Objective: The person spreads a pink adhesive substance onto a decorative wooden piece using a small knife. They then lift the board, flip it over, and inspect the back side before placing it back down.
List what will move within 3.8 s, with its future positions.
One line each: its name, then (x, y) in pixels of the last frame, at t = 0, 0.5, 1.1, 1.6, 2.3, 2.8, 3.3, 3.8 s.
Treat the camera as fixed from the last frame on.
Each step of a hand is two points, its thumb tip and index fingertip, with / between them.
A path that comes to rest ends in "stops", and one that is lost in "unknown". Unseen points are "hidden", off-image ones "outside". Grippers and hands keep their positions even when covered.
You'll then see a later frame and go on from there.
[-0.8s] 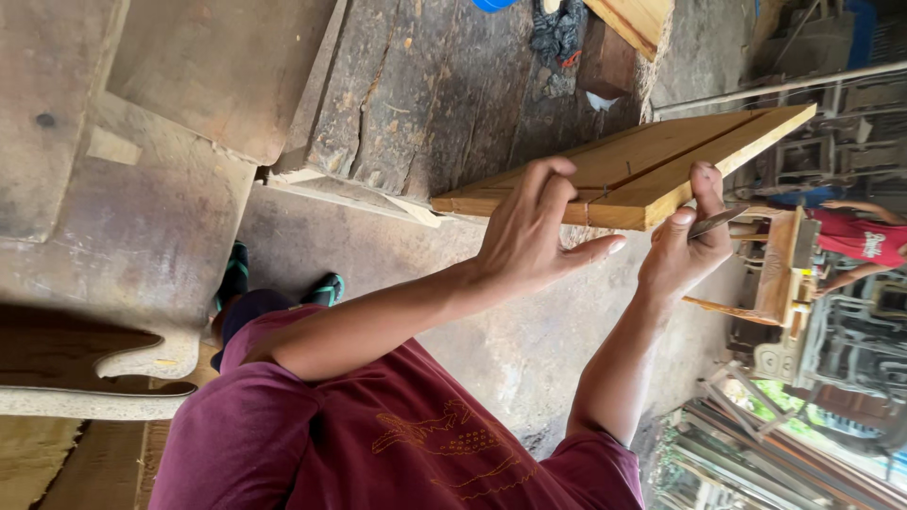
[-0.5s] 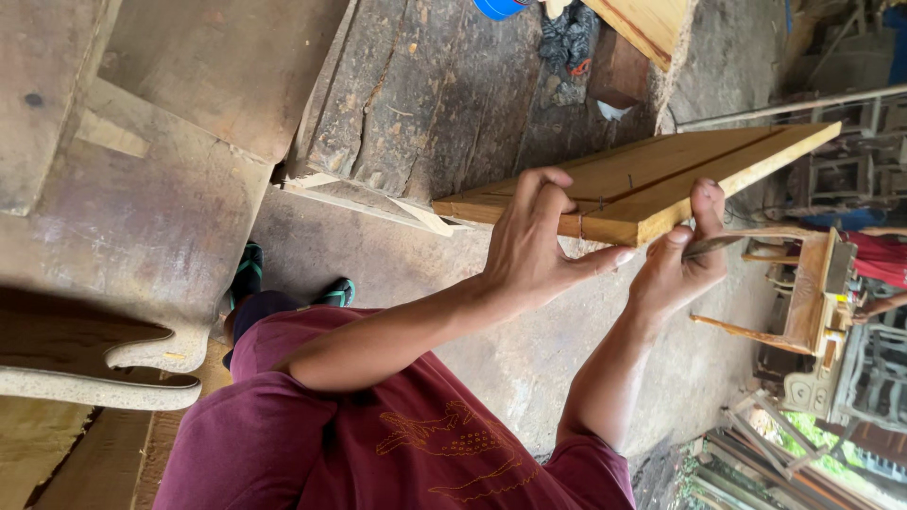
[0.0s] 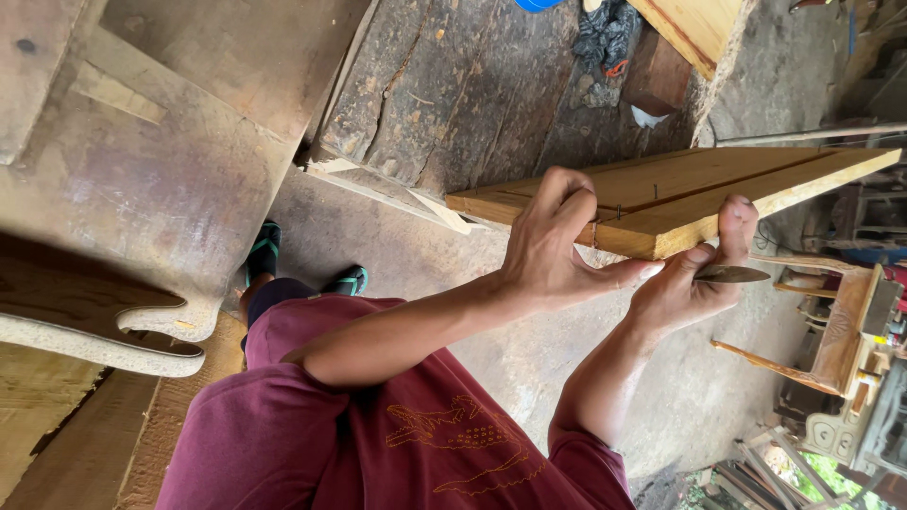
wooden panel door: (666, 194) (697, 208) (622, 196) (581, 170) (573, 167) (577, 172) (517, 159) (469, 140)
small knife: (726, 273) (755, 314) (623, 301) (533, 271) (466, 253) (447, 230) (493, 281) (549, 276)
left hand: (645, 266)/(591, 215) (607, 322)/(572, 260) (450, 327)/(455, 246) (382, 233)/(384, 240) (401, 203)/(381, 239) (393, 205)/(374, 241) (340, 205)/(338, 232) (298, 212)/(305, 237)
right hand: (704, 238)/(729, 206) (791, 305)/(754, 270) (603, 282)/(596, 289) (520, 251)/(518, 262) (442, 257)/(484, 210) (435, 240)/(482, 183) (472, 279)/(519, 245) (547, 264)/(553, 257)

